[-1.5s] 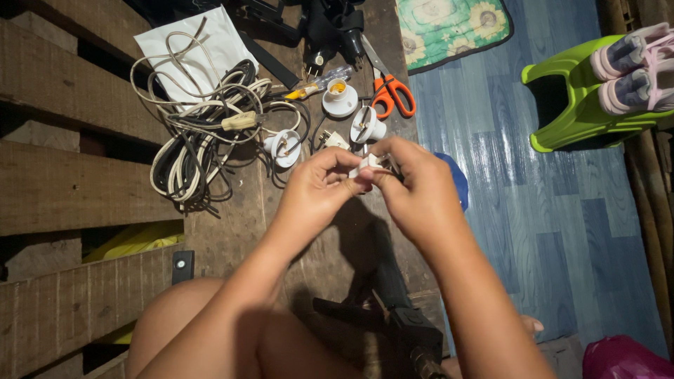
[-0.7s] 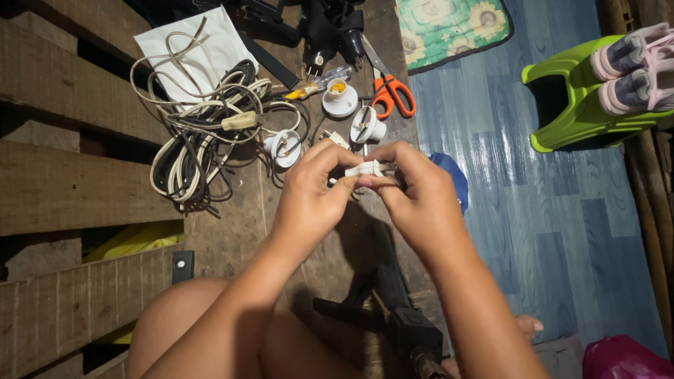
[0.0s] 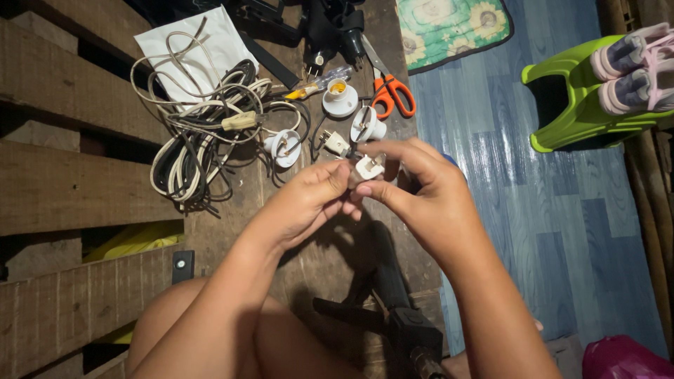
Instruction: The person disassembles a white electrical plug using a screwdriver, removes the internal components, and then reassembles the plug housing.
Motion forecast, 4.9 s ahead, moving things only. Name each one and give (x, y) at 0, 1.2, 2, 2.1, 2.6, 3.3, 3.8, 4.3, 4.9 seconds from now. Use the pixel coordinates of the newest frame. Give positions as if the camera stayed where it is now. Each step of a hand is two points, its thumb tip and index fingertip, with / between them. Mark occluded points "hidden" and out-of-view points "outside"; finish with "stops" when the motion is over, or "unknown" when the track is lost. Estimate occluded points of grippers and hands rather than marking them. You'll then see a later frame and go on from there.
white electrical plug: (369, 167) (371, 174) (362, 162) (355, 161) (345, 138) (345, 137) (336, 138) (343, 148) (325, 145)
black-handled screwdriver: hidden (410, 185) (402, 184) (401, 184) (398, 183) (398, 193) (401, 191) (379, 186) (374, 181)
left hand: (344, 164)/(368, 179) (357, 175)/(362, 165) (361, 169)/(366, 165) (353, 167)/(358, 159) (332, 151)/(344, 143) (332, 151)/(335, 135) (326, 147)/(327, 138) (328, 148)/(336, 152) (312, 142)/(318, 141)
right hand: (361, 192)/(366, 153) (373, 184)/(382, 165) (382, 164)/(379, 161) (389, 155)/(382, 154) (399, 180)/(402, 171) (394, 194)/(396, 188) (388, 196)/(396, 185) (376, 190)/(380, 183) (414, 178)/(415, 173)

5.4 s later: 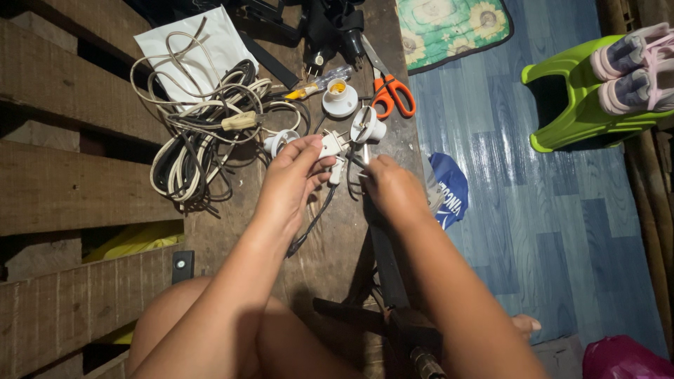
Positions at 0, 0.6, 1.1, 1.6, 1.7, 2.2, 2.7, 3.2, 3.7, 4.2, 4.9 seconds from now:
white electrical plug: (330, 145) (330, 145) (338, 147) (353, 154) (354, 154) (356, 158) (357, 154) (361, 155) (363, 166) (363, 177) (364, 173)
black-handled screwdriver: (370, 177) (372, 177) hidden hidden hidden hidden (379, 174) (382, 168) (391, 188) (400, 208) (399, 196)
left hand: (316, 144)/(320, 142) (315, 144)/(321, 141) (324, 151)/(328, 144) (342, 158)/(349, 149) (345, 159)/(351, 149) (346, 161)/(351, 150) (341, 158)/(347, 148) (349, 161)/(352, 148) (353, 183)/(353, 162) (360, 195)/(359, 173) (366, 190)/(361, 166)
right hand: (365, 181)/(370, 173) (371, 182)/(371, 171) (374, 168)/(381, 161) (360, 167)/(364, 156) (362, 168)/(364, 157) (364, 169)/(370, 153) (377, 180)/(375, 167) (385, 178)/(391, 171) (397, 203)/(408, 190) (401, 220)/(413, 209) (402, 199)/(411, 194)

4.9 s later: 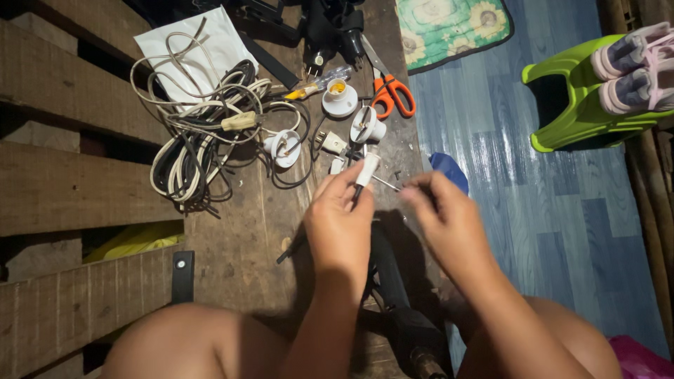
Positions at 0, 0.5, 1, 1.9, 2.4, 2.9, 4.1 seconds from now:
white electrical plug: (368, 169) (353, 167) (358, 162) (356, 154) (362, 142) (363, 147) (364, 152)
black-handled screwdriver: (402, 193) (398, 196) (398, 187) (397, 173) (401, 170) (404, 177) (391, 180)
left hand: (370, 187)/(365, 163) (356, 186)/(347, 165) (359, 180)/(353, 158) (359, 169)/(352, 149) (362, 155)/(358, 137) (363, 163)/(359, 148) (363, 168)/(359, 152)
right hand: (406, 196)/(415, 191) (385, 203)/(405, 190) (392, 192)/(404, 185) (391, 179)/(401, 174) (396, 173)/(408, 164) (394, 185)/(415, 174) (394, 184)/(398, 190)

